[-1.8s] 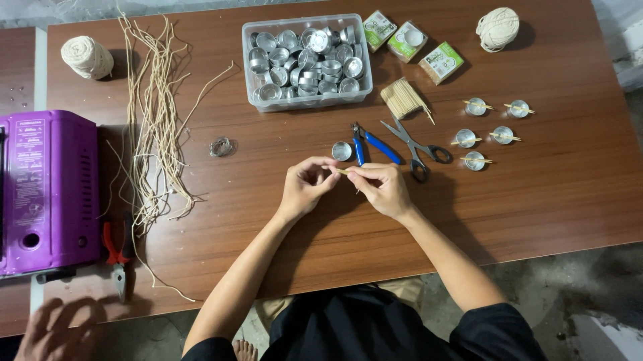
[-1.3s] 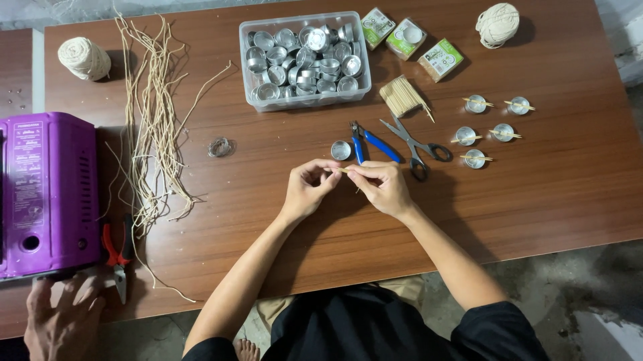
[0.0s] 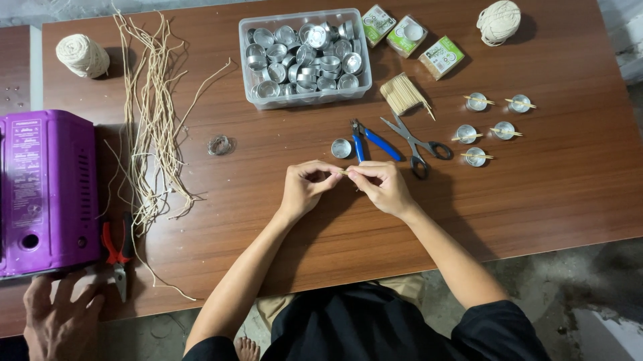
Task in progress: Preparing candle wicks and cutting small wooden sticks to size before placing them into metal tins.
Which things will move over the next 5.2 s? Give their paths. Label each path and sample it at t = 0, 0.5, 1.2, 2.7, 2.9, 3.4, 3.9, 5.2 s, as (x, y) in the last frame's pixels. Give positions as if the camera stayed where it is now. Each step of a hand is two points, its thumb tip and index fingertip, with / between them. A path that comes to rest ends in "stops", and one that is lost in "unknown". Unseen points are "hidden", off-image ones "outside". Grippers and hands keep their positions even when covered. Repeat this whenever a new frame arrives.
left hand: (343, 175)/(342, 171) (343, 175)/(341, 171) (342, 170)/(342, 168) (346, 184)/(346, 179) (345, 183)/(344, 179) (344, 181)/(342, 182) (344, 184)/(341, 184) (341, 173)/(336, 170)
right hand: (350, 173)/(339, 171) (350, 171)/(340, 169) (347, 174)/(344, 169) (351, 181)/(349, 176) (351, 182)/(344, 177) (347, 180)/(347, 196) (349, 183)/(354, 201) (343, 170)/(342, 165)

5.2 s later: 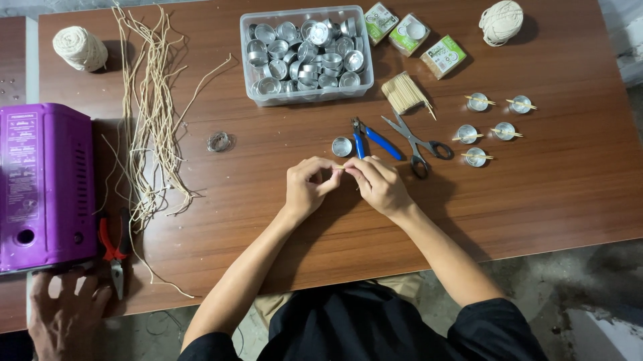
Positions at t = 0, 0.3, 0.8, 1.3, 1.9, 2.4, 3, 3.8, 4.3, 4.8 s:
pair of wooden toothpicks: (343, 166) (343, 168) (344, 167) (345, 171) (346, 169) (346, 182) (348, 171) (345, 175) (345, 166) (327, 152)
left hand: (342, 171)/(338, 169) (342, 170)/(338, 170) (343, 170)/(335, 171) (342, 172)/(337, 173) (344, 171)/(339, 172) (342, 177)/(339, 178) (340, 174)/(340, 168) (342, 174)/(343, 174) (336, 168)/(335, 165) (315, 157)/(314, 156)
right hand: (345, 168)/(343, 164) (348, 165)/(345, 163) (346, 167)/(344, 162) (347, 170)/(344, 167) (349, 167)/(344, 170) (349, 180)/(344, 179) (353, 172)/(350, 170) (347, 175)/(344, 177) (349, 167)/(349, 164) (361, 183)/(361, 180)

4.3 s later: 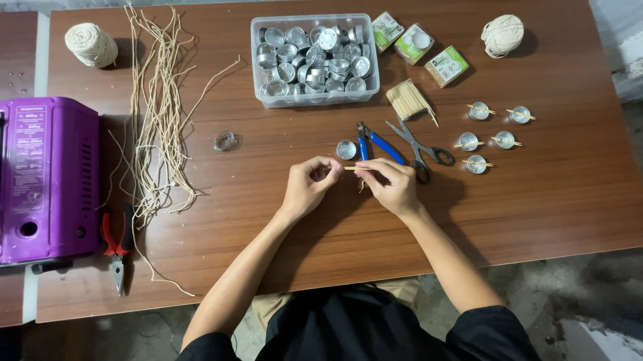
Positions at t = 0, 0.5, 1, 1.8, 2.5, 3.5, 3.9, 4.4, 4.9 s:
pair of wooden toothpicks: (351, 167) (332, 153) (345, 159) (352, 162) (354, 172) stops
short piece of wick: (362, 187) (361, 187) (365, 162) hidden hidden hidden hidden hidden hidden
left hand: (342, 169)/(340, 167) (321, 158)/(320, 157) (330, 164)/(331, 157) (336, 165)/(338, 156) (344, 172)/(344, 164) stops
right hand: (355, 168)/(355, 165) (366, 184)/(365, 182) (370, 165)/(369, 165) (371, 160)/(368, 157) (370, 172)/(370, 168) (372, 179)/(374, 165) (370, 175)/(382, 166) (365, 175)/(368, 170) (360, 172)/(362, 164)

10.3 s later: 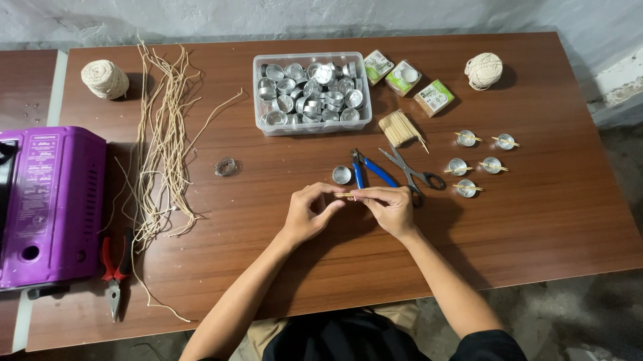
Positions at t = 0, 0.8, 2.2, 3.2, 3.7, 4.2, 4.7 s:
pair of wooden toothpicks: (347, 195) (352, 198) (358, 209) (348, 204) (353, 191) (356, 196) (358, 210)
short piece of wick: (353, 200) (351, 202) (359, 213) (359, 206) (353, 193) (356, 198) (354, 213)
left hand: (345, 203)/(343, 194) (340, 200)/(337, 192) (348, 211)/(347, 198) (344, 208)/(340, 206) (340, 196)/(326, 200) (345, 198)/(340, 189) (345, 209)/(344, 205)
right hand: (354, 194)/(352, 194) (351, 203)/(350, 188) (348, 202)/(352, 203) (358, 206)/(359, 189) (349, 203)/(364, 198) (351, 200)/(376, 185) (347, 204)/(348, 204)

